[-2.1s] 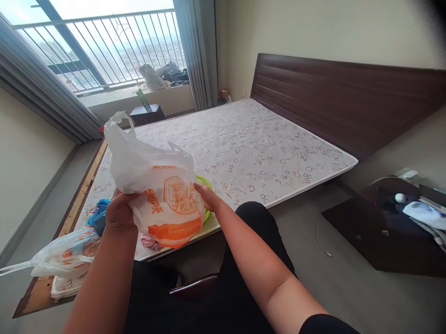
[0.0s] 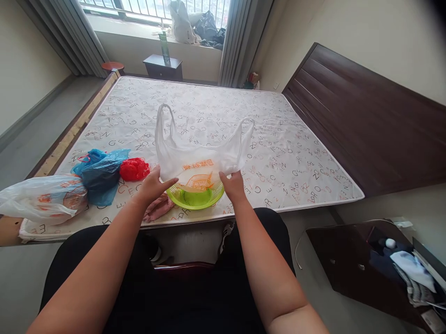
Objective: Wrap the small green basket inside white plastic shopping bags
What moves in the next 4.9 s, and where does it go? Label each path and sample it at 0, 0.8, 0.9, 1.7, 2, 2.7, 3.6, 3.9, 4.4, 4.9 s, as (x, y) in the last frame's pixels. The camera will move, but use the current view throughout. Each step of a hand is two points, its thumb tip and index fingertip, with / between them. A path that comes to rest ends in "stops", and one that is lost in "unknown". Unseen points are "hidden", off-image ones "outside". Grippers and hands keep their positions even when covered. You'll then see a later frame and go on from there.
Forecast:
white plastic shopping bag with orange print: (199, 167) (201, 173) (201, 175) (198, 163) (200, 182) (201, 187) (192, 185) (195, 182) (196, 179) (198, 183)
left hand: (177, 179)/(173, 170) (176, 177)/(175, 177) (177, 179)/(176, 179) (196, 182)/(203, 177) (199, 172)/(205, 161) (187, 192)/(192, 193) (184, 205)/(184, 202) (178, 189)/(177, 196) unknown
right hand: (220, 172)/(225, 164) (225, 170)/(226, 168) (222, 172)/(223, 170) (211, 175)/(213, 162) (207, 170)/(200, 156) (209, 183)/(205, 185) (216, 197)/(215, 196) (217, 186)/(220, 184) (215, 182)/(220, 172) (222, 179)/(224, 170)

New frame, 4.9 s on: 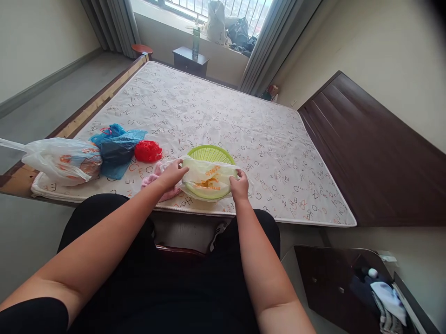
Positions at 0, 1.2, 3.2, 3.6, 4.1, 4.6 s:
white plastic shopping bag with orange print: (208, 176) (206, 191) (203, 192) (208, 189) stops
small green plastic basket: (209, 165) (209, 165) (209, 165) (209, 189) stops
right hand: (232, 177)/(235, 170) (231, 173)/(232, 176) (232, 168)/(232, 173) (227, 179)/(227, 166) (228, 180)/(229, 170) (253, 171)/(252, 172)

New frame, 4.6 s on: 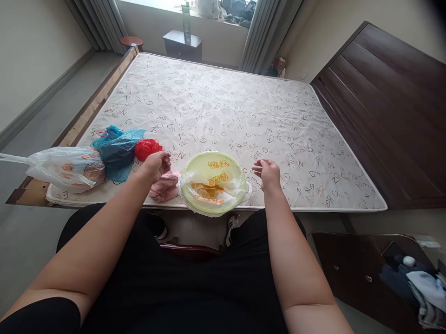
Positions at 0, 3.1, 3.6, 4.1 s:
white plastic shopping bag with orange print: (213, 183) (224, 179) (221, 182) (219, 192)
small green plastic basket: (213, 184) (223, 187) (223, 187) (222, 190)
left hand: (169, 154)/(166, 155) (199, 178)/(205, 167) (199, 181)/(206, 168) (201, 181)/(207, 170)
right hand: (260, 160)/(259, 161) (208, 179)/(208, 180) unknown

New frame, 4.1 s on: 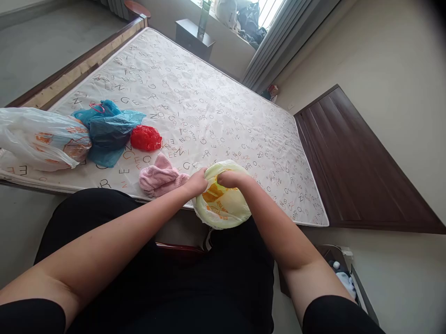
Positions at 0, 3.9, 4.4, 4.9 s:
white plastic shopping bag with orange print: (222, 197) (200, 194) stops
small green plastic basket: (222, 195) (195, 200) stops
right hand: (219, 178)/(220, 182) (220, 193)/(215, 185) stops

